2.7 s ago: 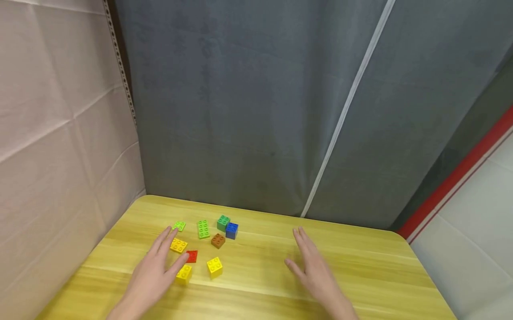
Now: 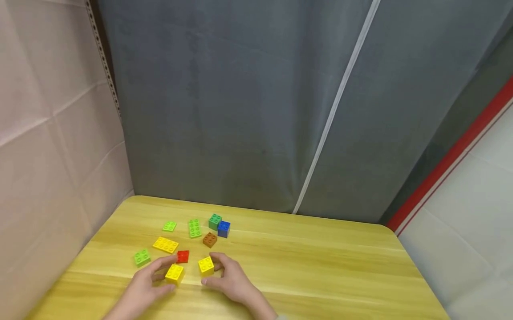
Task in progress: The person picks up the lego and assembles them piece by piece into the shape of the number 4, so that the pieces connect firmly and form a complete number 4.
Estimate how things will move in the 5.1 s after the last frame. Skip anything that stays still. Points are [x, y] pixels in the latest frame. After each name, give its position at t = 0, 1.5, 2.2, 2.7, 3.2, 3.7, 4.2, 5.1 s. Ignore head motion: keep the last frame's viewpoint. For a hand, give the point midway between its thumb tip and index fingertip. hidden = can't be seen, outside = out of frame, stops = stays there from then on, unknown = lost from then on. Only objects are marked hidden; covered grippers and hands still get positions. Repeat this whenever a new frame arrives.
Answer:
yellow 2x2 lego brick: [206, 266] [209, 267] [227, 273] [244, 273] [249, 279] stops
yellow 2x2 lego brick: [175, 275] [177, 277] [176, 277] [176, 277] [177, 277] [184, 277] [202, 273] [239, 268]
left hand: [175, 275] [178, 279] [178, 279] [177, 279] [178, 279] [185, 279] [203, 276] [241, 273]
right hand: [203, 269] [204, 272] [225, 277] [242, 277] [247, 284] stops

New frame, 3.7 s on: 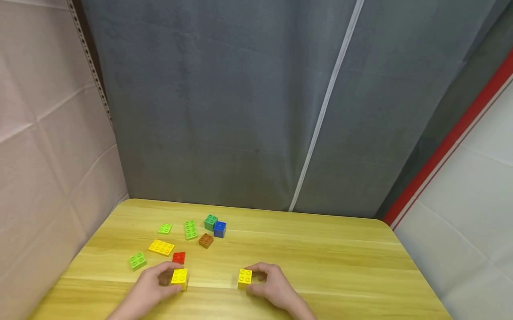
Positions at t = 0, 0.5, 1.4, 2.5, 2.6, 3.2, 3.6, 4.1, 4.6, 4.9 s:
yellow 2x2 lego brick: [180, 279] [198, 274] [234, 268] [243, 271] stops
left hand: [181, 281] [200, 277] [237, 272] [247, 273] stops

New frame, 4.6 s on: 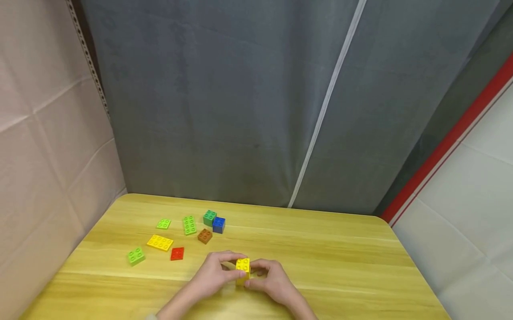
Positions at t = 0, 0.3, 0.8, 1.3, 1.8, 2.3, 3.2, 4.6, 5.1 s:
left hand: [247, 268] [247, 268] [248, 269] [250, 270] [250, 271] [249, 269] [192, 277] [179, 272] [180, 261]

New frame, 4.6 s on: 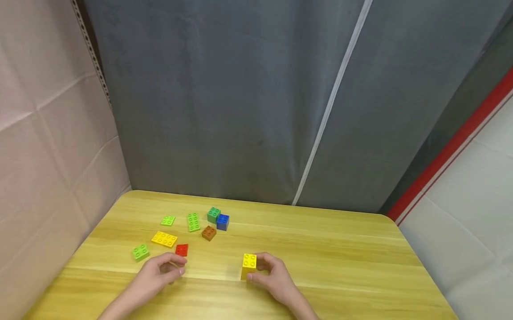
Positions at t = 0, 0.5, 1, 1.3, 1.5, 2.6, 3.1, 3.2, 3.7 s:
yellow 2x4 lego plate: [164, 239] [164, 239] [164, 239] [164, 239] [164, 239] [165, 238] [166, 237] [166, 235] [194, 236]
left hand: [183, 269] [184, 258] [180, 240] [177, 237] [174, 236] [166, 239] [167, 240] [167, 238] [198, 241]

